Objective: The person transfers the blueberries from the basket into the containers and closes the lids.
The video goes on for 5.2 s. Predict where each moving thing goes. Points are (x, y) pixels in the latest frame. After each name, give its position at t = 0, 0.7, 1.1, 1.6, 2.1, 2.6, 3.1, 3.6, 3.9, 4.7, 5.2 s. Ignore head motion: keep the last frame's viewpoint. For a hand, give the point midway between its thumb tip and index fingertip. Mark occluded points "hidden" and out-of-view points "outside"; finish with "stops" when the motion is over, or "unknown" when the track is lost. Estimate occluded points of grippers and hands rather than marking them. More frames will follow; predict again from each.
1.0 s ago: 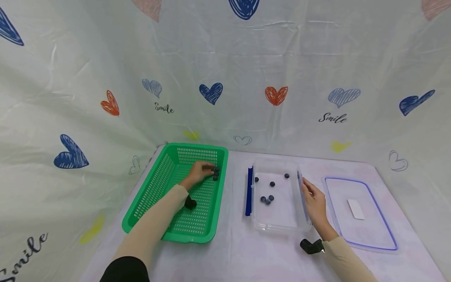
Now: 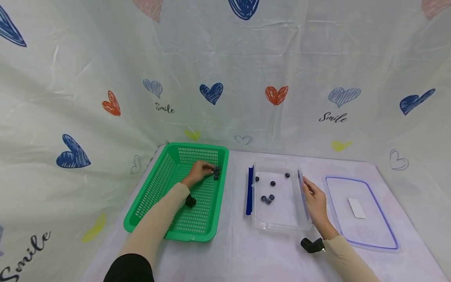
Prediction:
dark blueberry: (214, 171) (210, 167) (211, 163) (217, 157) (229, 154) (240, 154) (252, 157) (260, 162) (262, 166) (265, 171) (286, 185)
left hand: (211, 170) (207, 167) (207, 163) (214, 157) (226, 154) (237, 154) (250, 157) (258, 163) (261, 167) stops

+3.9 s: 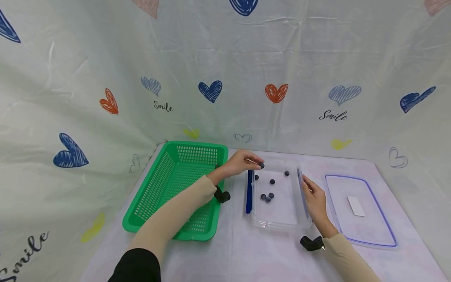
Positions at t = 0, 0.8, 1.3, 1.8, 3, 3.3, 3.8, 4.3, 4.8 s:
dark blueberry: (262, 165) (266, 171) (289, 185) stops
left hand: (260, 166) (264, 171) (261, 169) (251, 161) (220, 159) (215, 168) (213, 174) stops

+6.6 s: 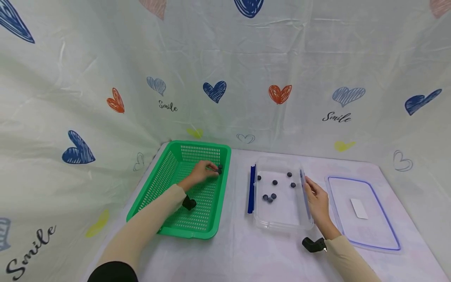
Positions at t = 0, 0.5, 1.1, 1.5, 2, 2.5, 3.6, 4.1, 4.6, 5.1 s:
dark blueberry: (218, 170) (217, 165) (220, 159) (229, 160) (243, 159) (257, 163) (269, 192) stops
left hand: (215, 173) (213, 166) (218, 160) (226, 159) (240, 159) (255, 163) (263, 170) (252, 162) (234, 152) (220, 155)

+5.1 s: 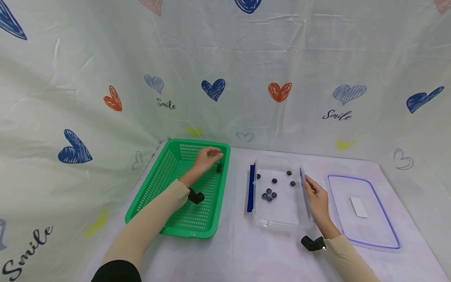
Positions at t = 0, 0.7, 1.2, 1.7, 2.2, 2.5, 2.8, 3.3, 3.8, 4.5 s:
dark blueberry: (218, 170) (218, 170) (218, 170) (217, 169) (217, 169) (217, 169) (217, 167) (216, 161) (215, 158) (224, 157)
left hand: (219, 153) (216, 160) (216, 165) (217, 167) (216, 169) (216, 169) (216, 169) (213, 164) (212, 160) (222, 158)

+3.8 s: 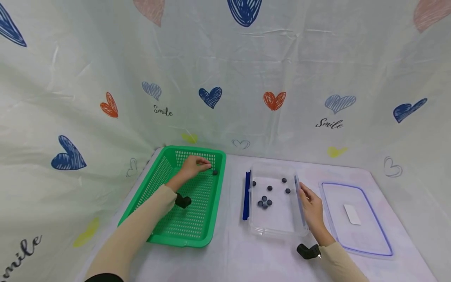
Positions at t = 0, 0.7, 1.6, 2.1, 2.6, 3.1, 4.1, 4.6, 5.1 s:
dark blueberry: (211, 164) (220, 164) (241, 165) (252, 166) (257, 169) (263, 190) stops
left hand: (208, 166) (218, 165) (239, 164) (250, 166) (255, 168) (258, 169) (238, 157) (224, 156) (217, 161)

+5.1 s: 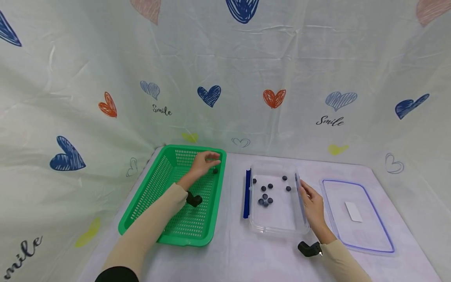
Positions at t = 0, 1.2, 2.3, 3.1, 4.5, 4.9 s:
dark blueberry: (215, 171) (215, 170) (215, 172) (215, 169) (218, 161) (225, 162)
left hand: (217, 160) (214, 171) (215, 173) (213, 170) (216, 162) (223, 162)

